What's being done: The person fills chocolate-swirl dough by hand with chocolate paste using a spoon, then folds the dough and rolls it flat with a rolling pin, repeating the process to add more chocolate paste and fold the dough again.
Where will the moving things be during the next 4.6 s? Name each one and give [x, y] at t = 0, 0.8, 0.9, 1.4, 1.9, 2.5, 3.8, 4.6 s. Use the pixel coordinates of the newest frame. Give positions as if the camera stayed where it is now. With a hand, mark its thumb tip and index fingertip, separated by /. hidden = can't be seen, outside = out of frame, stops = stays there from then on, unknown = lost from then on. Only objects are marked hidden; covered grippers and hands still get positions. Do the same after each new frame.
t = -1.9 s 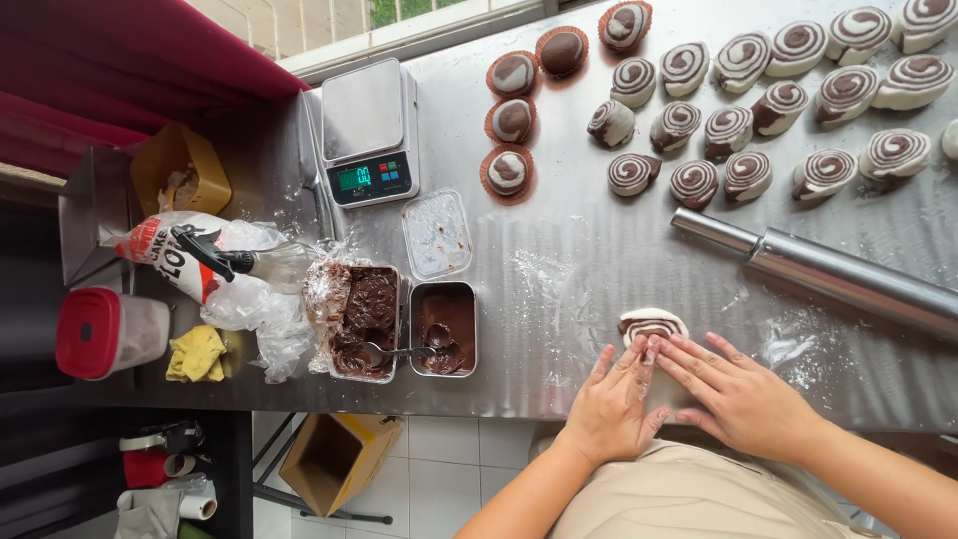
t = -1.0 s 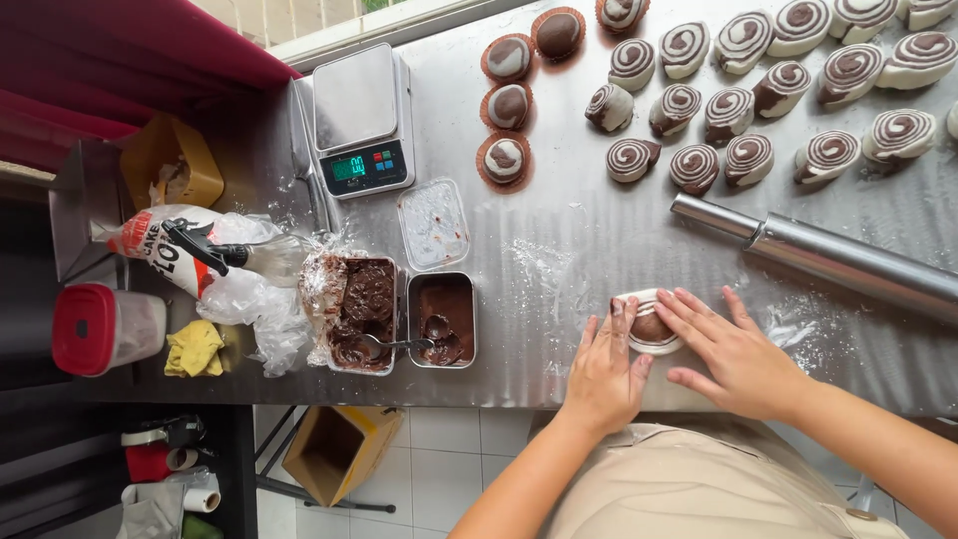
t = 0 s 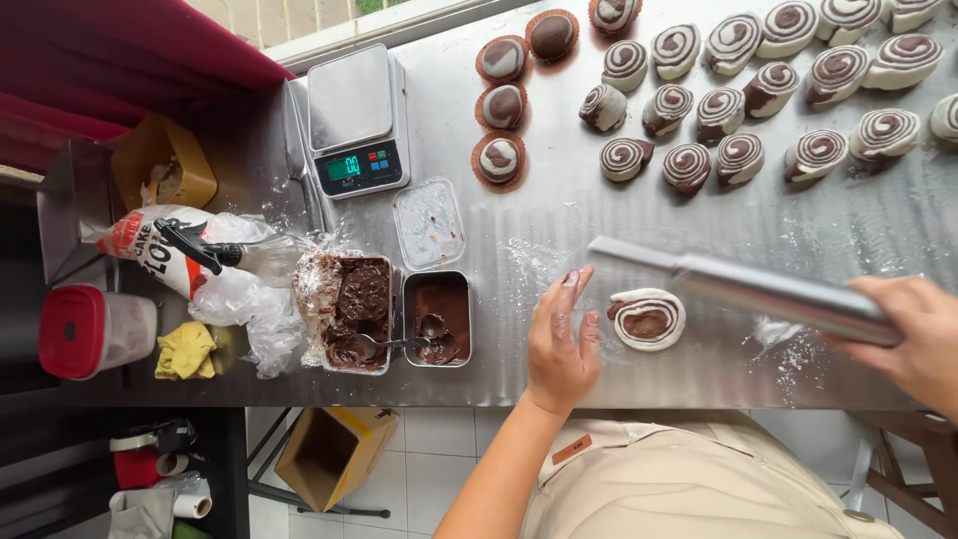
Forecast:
chocolate-swirl dough piece: [647, 319] [647, 319] [647, 319] [647, 319] [681, 344] [647, 301] [639, 297] [662, 307]
steel rolling pin: [781, 298] [661, 283] [662, 293] [681, 365] [713, 374] [742, 375] [675, 311] [746, 352]
left hand: [590, 311]/[573, 273] [546, 265]/[531, 235] [547, 276]/[529, 246] [582, 347]/[554, 306] [683, 344]/[696, 283] [603, 296]/[581, 259] [581, 296]/[570, 254] [646, 292]/[653, 252]
right hand: [837, 336]/[847, 286] [738, 239]/[734, 234] [744, 250]/[733, 240] [770, 338]/[743, 309] [798, 346]/[764, 316] [852, 325]/[823, 298] [762, 284]/[741, 265] [871, 321]/[854, 301]

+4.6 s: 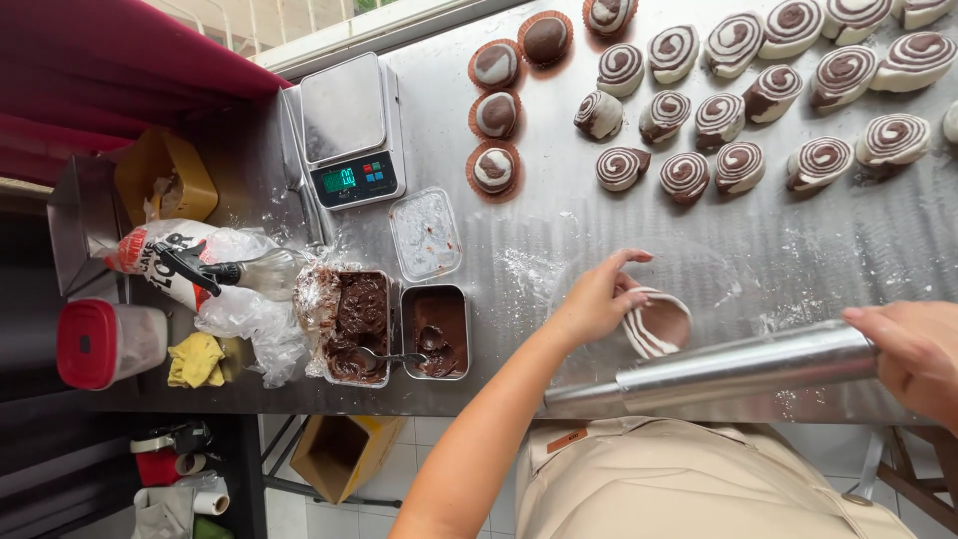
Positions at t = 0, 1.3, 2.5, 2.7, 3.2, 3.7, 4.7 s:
chocolate-swirl dough piece: [656, 322] [612, 286] [612, 286] [612, 286] [612, 286] [637, 326] [630, 330]
steel rolling pin: [744, 364] [675, 322] [665, 283] [662, 311] [672, 343] [682, 357] [653, 305]
left hand: [642, 302]/[648, 261] [551, 304]/[547, 276] [549, 252]/[540, 222] [545, 290]/[533, 262] [607, 348]/[579, 284] [633, 308]/[631, 261] [540, 260]/[531, 231]
right hand: [874, 329]/[855, 310] [771, 272]/[757, 249] [752, 250]/[746, 247] [753, 278]/[747, 273] [759, 319]/[744, 312] [774, 313]/[757, 314] [745, 277]/[739, 272]

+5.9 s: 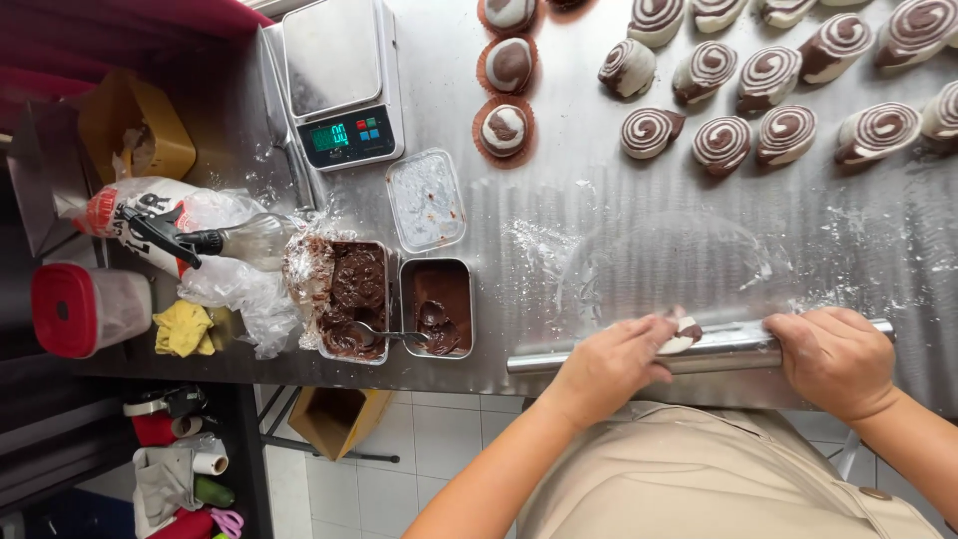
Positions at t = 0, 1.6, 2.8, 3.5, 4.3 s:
chocolate-swirl dough piece: [677, 332] [637, 287] stops
steel rolling pin: [704, 346] [774, 288] [728, 221] [710, 314] [638, 338]
left hand: [671, 380]/[673, 322] [597, 338]/[594, 319] [549, 218]/[535, 195] [586, 288]/[568, 254] [559, 256]/[545, 215]
right hand: [783, 322]/[770, 319] [916, 265]/[903, 263] [837, 201]/[831, 215] [802, 269]/[799, 266] [738, 344]/[737, 338]

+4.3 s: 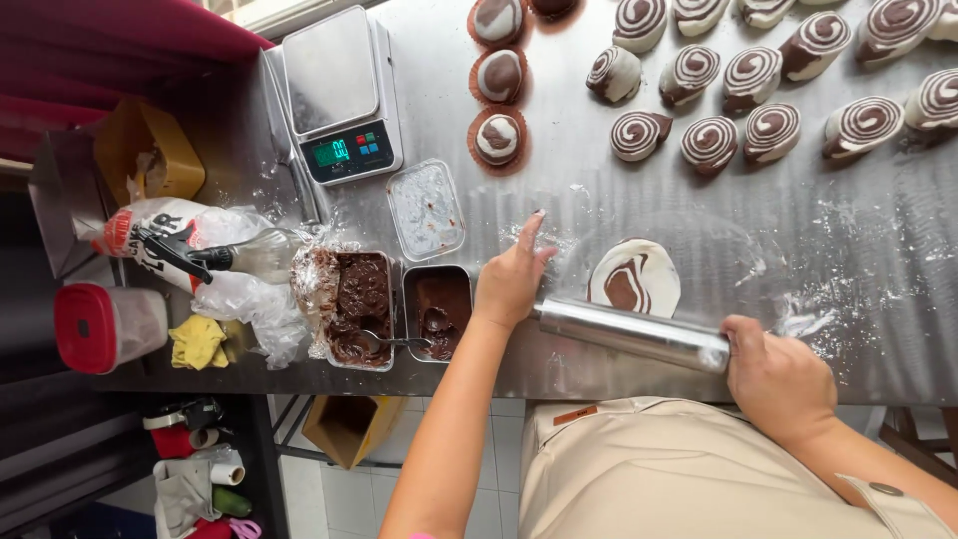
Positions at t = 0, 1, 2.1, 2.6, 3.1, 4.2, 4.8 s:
chocolate-swirl dough piece: [635, 281] [644, 288] [637, 309] [629, 307] [635, 294] stops
steel rolling pin: [638, 334] [793, 204] [775, 172] stops
metal spoon: [394, 341] [394, 341] [394, 341] [394, 341] [394, 341] [370, 316] [398, 310]
left hand: [555, 254]/[540, 213] [623, 270]/[602, 206] [612, 363]/[622, 339] [610, 388]/[607, 336] [444, 397]/[407, 388] [365, 359]/[300, 344] [361, 355]/[293, 339]
right hand: [735, 335]/[734, 329] [841, 264]/[826, 257] [692, 366]/[659, 329] [678, 377]/[649, 335] [533, 331]/[528, 284] [363, 335]/[353, 336] [382, 304]/[381, 310]

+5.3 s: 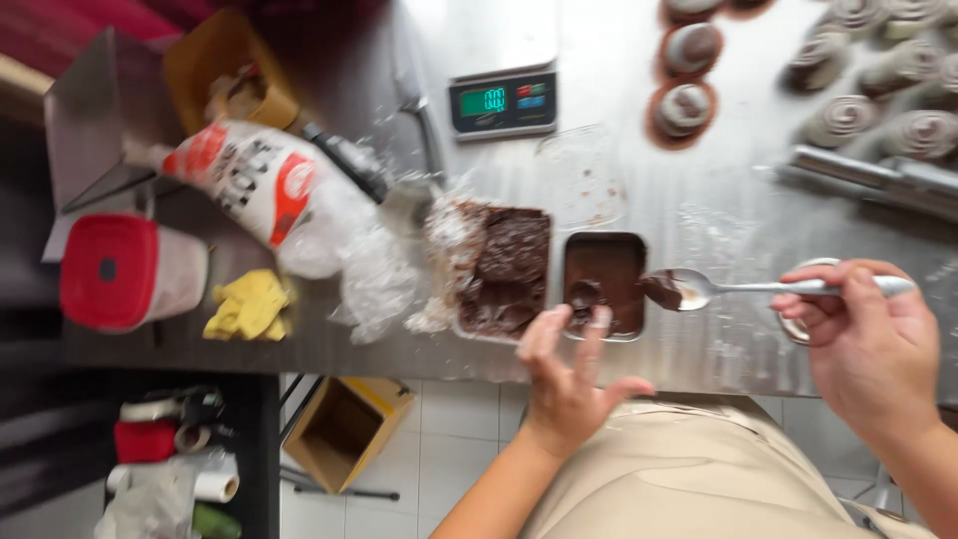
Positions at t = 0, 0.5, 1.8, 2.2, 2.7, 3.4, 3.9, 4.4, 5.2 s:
metal spoon: [778, 287] outside outside [687, 309] [638, 308] [648, 276] [648, 291] outside outside
left hand: [647, 379]/[589, 311] [868, 416]/[888, 342] [865, 396]/[845, 316] [626, 354]/[610, 314] [601, 339]/[584, 314] [602, 338]/[564, 309] [604, 343]/[559, 313] [834, 406]/[841, 339] [830, 396]/[851, 328]
right hand: [858, 279]/[831, 296] outside outside [728, 318]/[724, 311] [656, 320]/[652, 311] [674, 270]/[659, 270] [684, 271]/[672, 275] outside outside

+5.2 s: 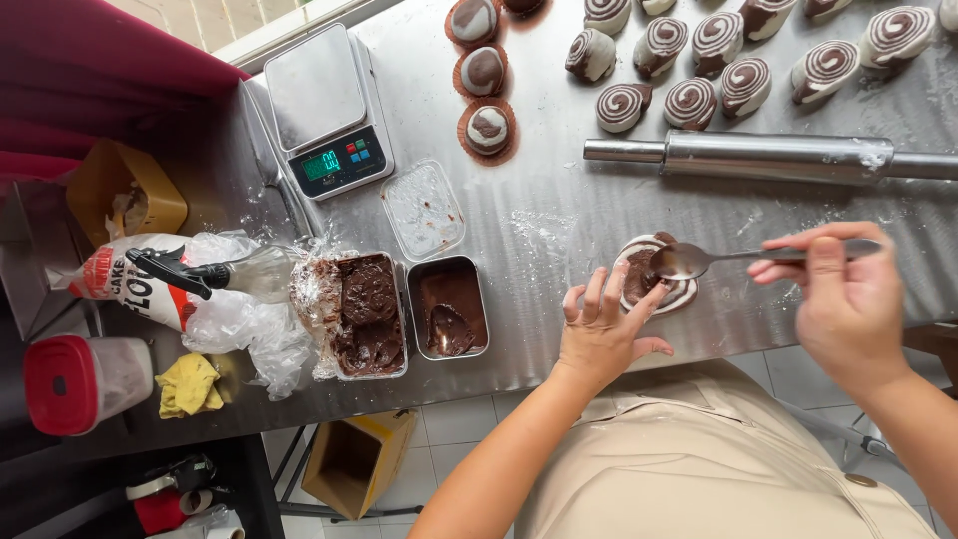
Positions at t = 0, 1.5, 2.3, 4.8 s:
metal spoon: [763, 255] [659, 252] [442, 290] [407, 291]
left hand: [669, 350]/[663, 287] [588, 354]/[549, 274] [349, 384]/[414, 326] [333, 352]/[213, 309]
right hand: [828, 233]/[812, 242] [749, 204]/[739, 218] [544, 216]/[542, 220] [750, 221]/[750, 209]

